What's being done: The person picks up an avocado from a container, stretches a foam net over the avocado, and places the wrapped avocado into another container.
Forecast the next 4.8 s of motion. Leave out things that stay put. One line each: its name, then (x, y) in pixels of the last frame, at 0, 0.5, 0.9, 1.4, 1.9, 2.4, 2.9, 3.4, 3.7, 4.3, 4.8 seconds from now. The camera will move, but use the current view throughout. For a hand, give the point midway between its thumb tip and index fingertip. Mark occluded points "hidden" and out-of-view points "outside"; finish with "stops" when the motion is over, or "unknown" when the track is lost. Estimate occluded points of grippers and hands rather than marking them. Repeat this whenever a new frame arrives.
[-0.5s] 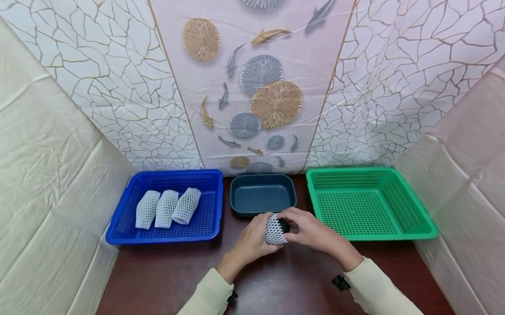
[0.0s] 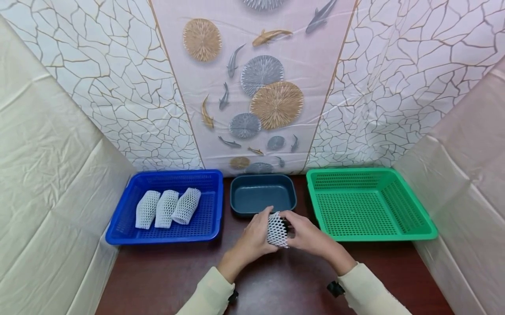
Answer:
dark green avocado: (279, 229) (273, 223) (273, 224) (273, 228) (267, 219) (245, 198) (217, 183) (200, 186) (201, 191) (204, 197) (206, 198)
white foam net sleeve: (275, 230) (276, 222) (277, 224) (277, 228) (270, 218) (247, 197) (220, 181) (202, 185) (202, 191) (205, 196) (207, 197)
left hand: (281, 224) (274, 223) (277, 222) (279, 225) (273, 217) (248, 198) (222, 183) (206, 181) (206, 183) (209, 189) (213, 192)
right hand: (282, 226) (289, 218) (288, 218) (281, 223) (284, 213) (274, 208) (248, 217) (232, 227) (224, 233) (221, 238) (221, 240)

